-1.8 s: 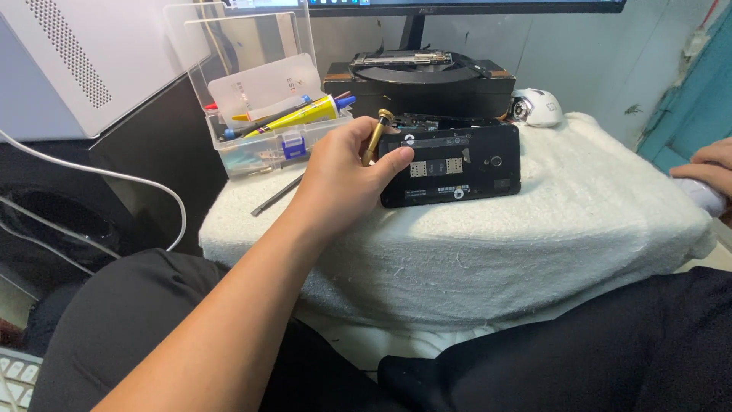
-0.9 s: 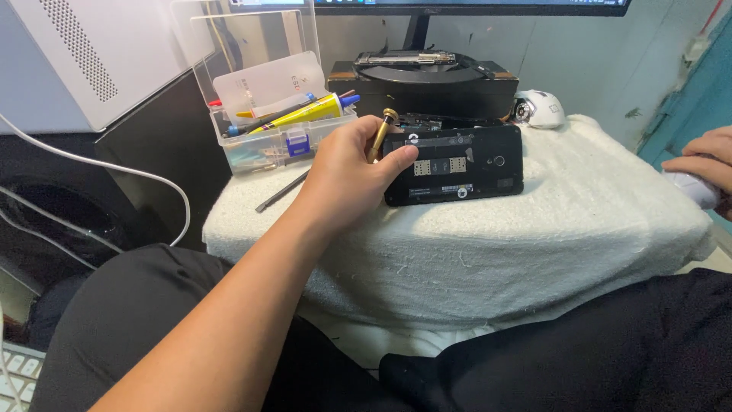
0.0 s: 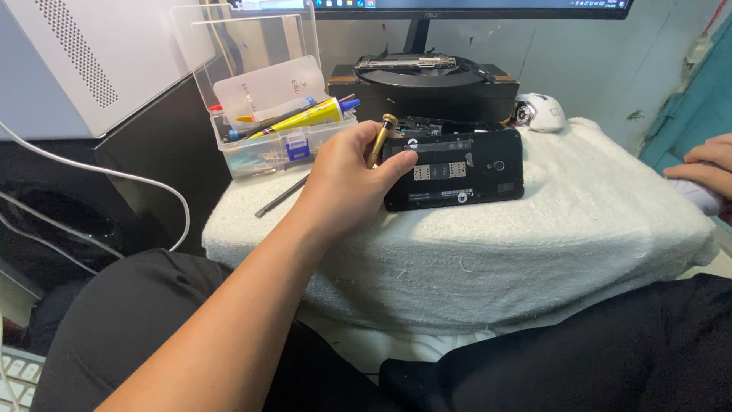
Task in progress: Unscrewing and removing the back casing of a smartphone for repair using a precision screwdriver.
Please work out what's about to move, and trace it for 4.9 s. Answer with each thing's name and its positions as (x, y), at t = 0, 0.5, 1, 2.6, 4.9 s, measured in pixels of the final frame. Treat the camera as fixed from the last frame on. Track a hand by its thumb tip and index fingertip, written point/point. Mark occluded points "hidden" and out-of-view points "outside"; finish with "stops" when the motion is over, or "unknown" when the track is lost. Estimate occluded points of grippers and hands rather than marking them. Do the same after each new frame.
black smartphone with exposed SIM slots: (453, 169) (454, 170) (454, 170) (451, 168) (456, 186)
gold precision screwdriver: (379, 142) (379, 142) (378, 143) (376, 141) (335, 135)
left hand: (412, 153)/(390, 166) (412, 154)/(387, 165) (411, 154)/(386, 166) (405, 158)/(394, 144) (334, 143)/(337, 128)
right hand: (686, 190)/(667, 166) (677, 203)/(661, 169) (684, 203)/(665, 165) unknown

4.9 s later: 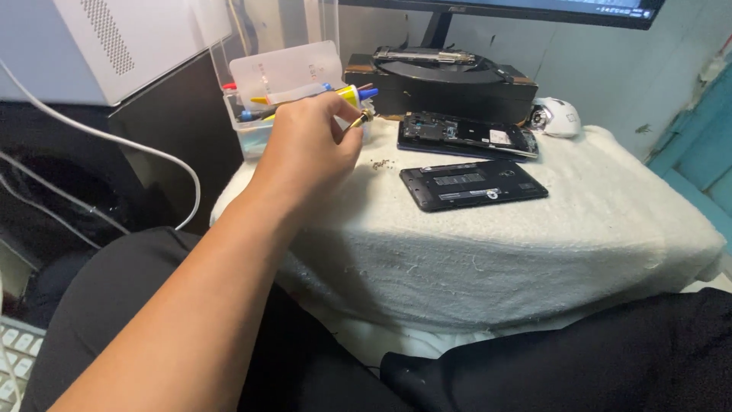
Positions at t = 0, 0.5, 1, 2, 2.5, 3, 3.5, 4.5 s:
black smartphone with exposed SIM slots: (474, 184) (474, 184) (466, 186) (620, 184) (625, 206) stops
gold precision screwdriver: (355, 124) (343, 145) hidden hidden (345, 153) stops
silver-edged smartphone with white label: (469, 134) (469, 134) (469, 134) (469, 134) (448, 134) (456, 140) (466, 186) (491, 194)
left hand: (352, 132)/(356, 117) (328, 159)/(345, 139) (331, 145)/(355, 137) (350, 142)/(375, 139) (318, 108)/(343, 101) (325, 113)/(352, 106) (340, 117)/(362, 110) (427, 205)/(424, 150)

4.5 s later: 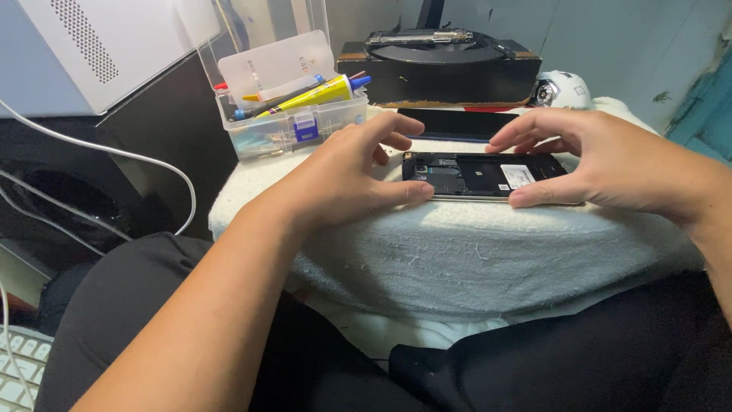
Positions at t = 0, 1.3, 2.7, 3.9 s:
silver-edged smartphone with white label: (486, 177) hidden hidden (516, 151)
left hand: (428, 193)/(424, 136) (419, 103)/(404, 120) (431, 105)/(443, 157) (477, 152)/(469, 191)
right hand: (510, 203)/(490, 155) (514, 112)/(528, 153) (482, 101)/(443, 153) (564, 98)/(534, 105)

